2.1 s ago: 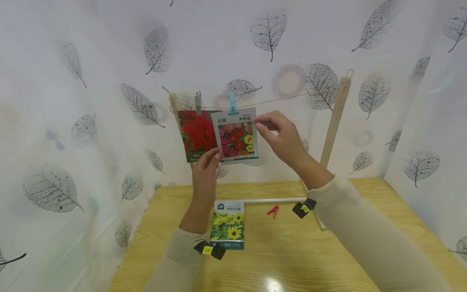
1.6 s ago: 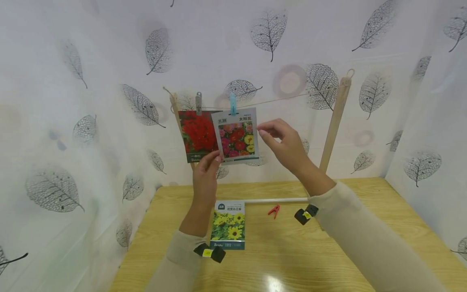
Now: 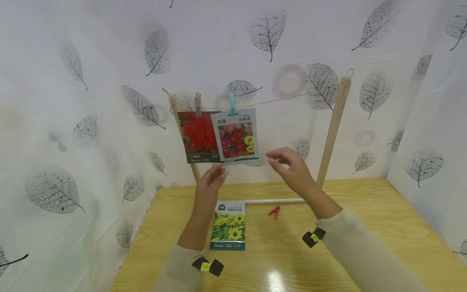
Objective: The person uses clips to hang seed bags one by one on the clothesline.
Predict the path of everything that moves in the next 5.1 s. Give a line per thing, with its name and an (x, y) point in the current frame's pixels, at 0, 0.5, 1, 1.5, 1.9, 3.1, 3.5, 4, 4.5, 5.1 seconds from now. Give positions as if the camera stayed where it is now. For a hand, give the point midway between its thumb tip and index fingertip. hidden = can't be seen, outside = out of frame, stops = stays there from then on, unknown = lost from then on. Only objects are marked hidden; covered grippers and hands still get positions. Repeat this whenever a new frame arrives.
left hand: (223, 169) (222, 174) (221, 177) (222, 181) (222, 185) (220, 195) (220, 198) (221, 202) (220, 206) (219, 210)
right hand: (268, 157) (270, 163) (269, 168) (270, 173) (270, 178) (268, 192) (269, 196) (270, 201) (271, 206) (272, 210)

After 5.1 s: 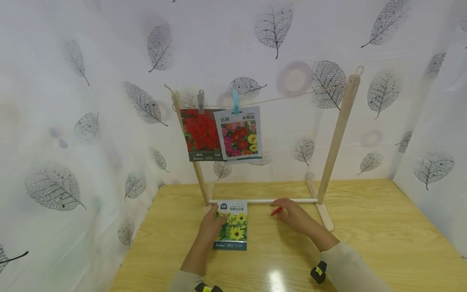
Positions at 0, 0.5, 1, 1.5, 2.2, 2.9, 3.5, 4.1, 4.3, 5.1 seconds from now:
yellow sunflower seed packet: (231, 225) (231, 224) (231, 225) (234, 227) (235, 229) (238, 231) stops
left hand: (221, 210) (222, 211) (222, 212) (220, 215) (226, 221) (228, 223) stops
right hand: (275, 211) (275, 212) (275, 213) (275, 215) (275, 220) (273, 223) (274, 223) (275, 222) (276, 221) (276, 218)

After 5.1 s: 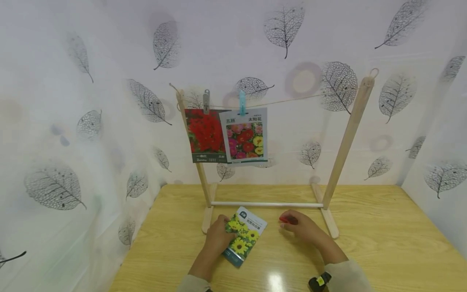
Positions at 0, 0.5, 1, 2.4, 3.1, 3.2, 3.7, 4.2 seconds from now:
yellow sunflower seed packet: (243, 236) (242, 235) (243, 229) (245, 221) (247, 220) stops
left hand: (232, 228) (230, 228) (232, 222) (235, 216) (236, 214) stops
right hand: (280, 222) (282, 221) (282, 219) (285, 216) (287, 215) (288, 215) (288, 213) (288, 211)

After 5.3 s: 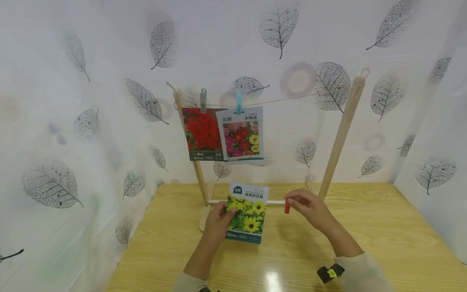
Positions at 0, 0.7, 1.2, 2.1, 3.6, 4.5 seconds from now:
yellow sunflower seed packet: (246, 213) (247, 207) (246, 204) (245, 196) (244, 190) (245, 188)
red clothes clip: (287, 206) (289, 202) (290, 200) (293, 196) (295, 189) (298, 180)
left hand: (236, 207) (236, 201) (236, 198) (233, 192) (232, 186) (234, 184)
right hand: (288, 201) (289, 197) (290, 195) (292, 192) (295, 185) (298, 174)

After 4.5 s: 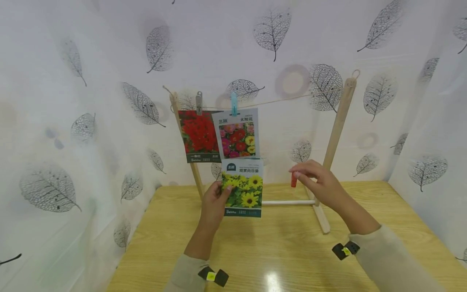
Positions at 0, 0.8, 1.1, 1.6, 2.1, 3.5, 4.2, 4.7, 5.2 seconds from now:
yellow sunflower seed packet: (242, 188) (243, 187) (245, 186) (246, 184) (247, 183) (249, 179) (252, 178) (253, 177) (254, 175)
red clothes clip: (294, 179) (295, 170) (296, 164) (296, 162) (295, 159) (294, 141) (293, 132) (290, 126) (287, 121)
left hand: (231, 185) (232, 183) (233, 182) (235, 181) (236, 179) (238, 176) (240, 174) stops
right hand: (293, 174) (294, 164) (295, 159) (295, 156) (295, 153) (296, 138) (296, 129) (293, 123) (290, 117)

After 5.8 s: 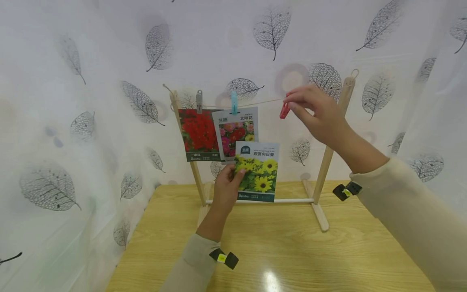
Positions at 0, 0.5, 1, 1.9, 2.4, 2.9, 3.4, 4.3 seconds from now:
yellow sunflower seed packet: (256, 172) (259, 168) (262, 165) (266, 158) (268, 152) (268, 147) (268, 143) (269, 140)
red clothes clip: (285, 110) (281, 103) (278, 97) (270, 93) (270, 94) (270, 98) (270, 102) (270, 103)
left hand: (244, 170) (246, 166) (249, 161) (251, 155) (253, 151) (253, 147) (254, 143) (254, 139)
right hand: (288, 104) (284, 96) (280, 87) (270, 83) (269, 83) (269, 87) (270, 91) (268, 93)

